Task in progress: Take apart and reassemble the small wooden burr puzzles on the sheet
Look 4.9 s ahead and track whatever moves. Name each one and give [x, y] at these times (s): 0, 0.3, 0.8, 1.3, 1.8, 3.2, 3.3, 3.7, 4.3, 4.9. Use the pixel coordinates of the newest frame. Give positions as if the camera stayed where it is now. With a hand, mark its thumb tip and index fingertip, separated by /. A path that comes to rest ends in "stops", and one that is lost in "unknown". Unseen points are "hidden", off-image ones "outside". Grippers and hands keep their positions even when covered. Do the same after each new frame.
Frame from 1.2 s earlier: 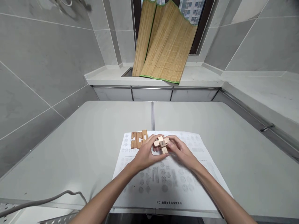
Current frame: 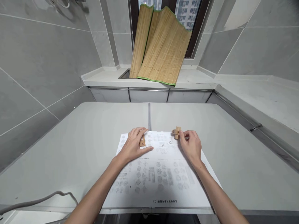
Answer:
flat wooden piece with closed slot: [143, 141] [141, 139] [138, 140] [134, 140] [141, 140] [144, 129] [144, 128] [143, 130] [141, 131] [137, 131]
flat notched wooden piece: [136, 141] [136, 141] [131, 142] [125, 141] [126, 134] stops
flat notched wooden piece: hidden hidden [128, 143] [126, 143] [127, 141] [139, 135] [139, 134] [140, 136] [138, 136] [138, 138]
left hand: [152, 148]/[150, 131] [145, 151]/[140, 130] [138, 153]/[135, 131] [138, 153]/[137, 133] [138, 155]/[136, 132] [140, 138]/[140, 145] [140, 138]/[139, 146] [140, 139]/[137, 147] [140, 138]/[137, 148] [141, 140]/[145, 146]
right hand: [181, 131]/[182, 138] [187, 131]/[190, 137] [173, 135]/[172, 134] [142, 150]/[140, 143] [146, 150]/[146, 145] [153, 136]/[149, 133] [153, 137]/[149, 131] [153, 138]/[149, 130] [152, 140]/[148, 130] [152, 142]/[146, 131]

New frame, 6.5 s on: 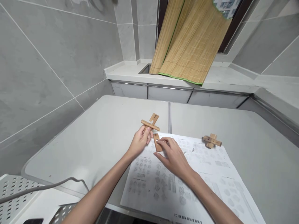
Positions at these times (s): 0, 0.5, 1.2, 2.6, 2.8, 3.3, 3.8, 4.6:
flat wooden piece with closed slot: [150, 125] [158, 131] [169, 156] [168, 152] [168, 152] [171, 144] [198, 130] [200, 134]
flat notched wooden piece: [157, 142] [166, 142] [178, 140] [174, 157] [172, 158] [166, 145] [193, 129] [201, 134]
flat notched wooden piece: [153, 121] [163, 129] [177, 161] [177, 161] [174, 161] [168, 147] [194, 131] [201, 135]
left hand: [151, 127]/[152, 132] [158, 134]/[158, 141] [169, 154]/[165, 159] [167, 147]/[166, 152] [166, 145]/[163, 149] [160, 135]/[162, 137] [158, 133]/[158, 134] [161, 135]/[158, 139]
right hand: [156, 152]/[156, 143] [169, 146]/[167, 142] [181, 139]/[173, 140] [171, 145]/[168, 150] [171, 147]/[170, 151] [176, 141]/[177, 145] [199, 129]/[198, 133] [172, 144]/[169, 145]

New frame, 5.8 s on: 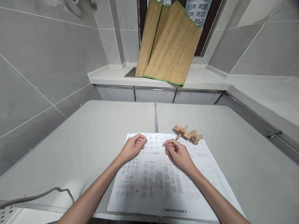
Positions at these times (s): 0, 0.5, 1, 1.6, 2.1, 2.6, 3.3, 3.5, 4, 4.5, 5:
small chunky wooden burr puzzle: [195, 138] [195, 138] [195, 138] [195, 138] [195, 136] [207, 130] [160, 149] [159, 149] [157, 148] [157, 150] [156, 147]
left hand: [148, 139]/[147, 144] [149, 139]/[147, 144] [148, 139]/[147, 143] [149, 138]/[147, 143] [149, 138]/[147, 143] [149, 138]/[147, 143] [161, 160]/[159, 142] [161, 158]/[159, 142] [159, 155]/[157, 143] [160, 160]/[158, 144] [158, 155]/[155, 141]
right hand: [167, 145]/[164, 147] [168, 146]/[166, 148] [197, 135]/[197, 137] [219, 137]/[219, 136] [201, 133]/[201, 137] [211, 131]/[210, 134] [163, 151]/[163, 151] [162, 152]/[162, 151] [163, 152]/[162, 151] [162, 153]/[160, 154] [162, 152]/[159, 148]

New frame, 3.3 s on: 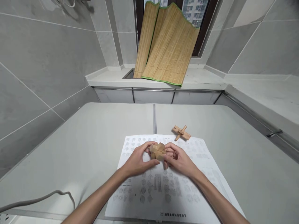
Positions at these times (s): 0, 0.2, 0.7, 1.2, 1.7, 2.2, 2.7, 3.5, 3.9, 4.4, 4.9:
small chunky wooden burr puzzle: [158, 151] [157, 151] [155, 150] [156, 153] [154, 149] [156, 155] [153, 153] [142, 157] [142, 157] [150, 158] [150, 157]
left hand: [160, 162]/[158, 144] [160, 161]/[157, 144] [158, 158]/[155, 145] [159, 162]/[157, 146] [157, 157]/[154, 143] [161, 166]/[159, 146] [159, 161]/[155, 142] [139, 151]/[142, 138] [133, 163]/[146, 145] [149, 171]/[155, 151] [156, 171]/[158, 150]
right hand: [162, 153]/[162, 153] [160, 154]/[161, 153] [161, 154]/[160, 153] [160, 155]/[159, 156] [161, 154]/[158, 150] [167, 152]/[156, 147] [166, 148]/[164, 143] [157, 164]/[156, 149] [155, 168]/[155, 152] [156, 170]/[154, 153] [157, 165]/[154, 149]

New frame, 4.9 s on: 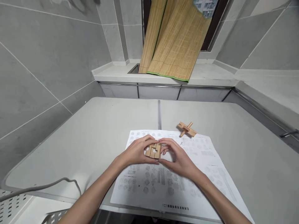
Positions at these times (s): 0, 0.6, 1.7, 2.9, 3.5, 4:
small chunky wooden burr puzzle: [154, 151] [151, 149] [131, 131] [134, 134] stops
flat wooden piece with closed slot: [186, 129] [186, 129] [186, 129] [182, 128] [169, 141] [168, 141]
flat notched wooden piece: [187, 129] [187, 129] [187, 129] [177, 129] [167, 142] [166, 140]
flat notched wooden piece: [187, 131] [187, 131] [187, 131] [177, 130] [166, 142] [165, 141]
left hand: [160, 165]/[162, 144] [156, 159]/[157, 144] [149, 138]/[148, 135] [163, 133]/[160, 138] [172, 158]/[170, 131] [172, 155]/[170, 130]
right hand: [161, 159]/[158, 143] [165, 151]/[163, 143] [175, 136]/[173, 139] [183, 132]/[180, 132] [178, 136]/[180, 146] [174, 136]/[171, 138]

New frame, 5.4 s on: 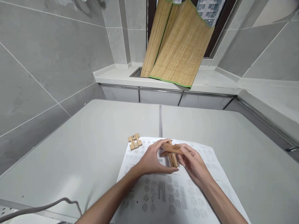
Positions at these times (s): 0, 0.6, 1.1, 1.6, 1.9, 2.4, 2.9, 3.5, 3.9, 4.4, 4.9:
flat wooden piece with closed slot: [173, 158] [165, 144] [167, 146] [172, 149] [172, 149] [173, 150] [178, 153] [183, 155] [188, 140] [179, 142] [174, 146]
flat notched wooden piece: [172, 149] [173, 148] [166, 142] [166, 142] [166, 142] [166, 142] [166, 142] [166, 142] [166, 142] [166, 142] [170, 150]
flat notched wooden piece: [166, 154] [162, 144] [165, 147] [171, 152] [170, 151] [172, 153] [173, 149] [170, 149] [163, 143] [160, 147] [160, 150]
left hand: [178, 171]/[172, 141] [162, 140]/[174, 145] [168, 146]/[175, 146] [176, 162]/[178, 149] [176, 166]/[177, 149] [177, 167]/[178, 150] [173, 149]/[179, 153] [173, 149]/[171, 158] [165, 142]/[165, 144] [160, 146]/[157, 138] [157, 148]/[158, 140]
right hand: [181, 145]/[175, 149] [177, 147]/[178, 150] [179, 150]/[180, 141] [170, 155]/[168, 148] [172, 155]/[168, 147] [175, 154]/[169, 148] [173, 154]/[170, 148] [172, 156]/[170, 152] [184, 143]/[180, 145] [181, 145]/[180, 144] [178, 146]/[175, 148]

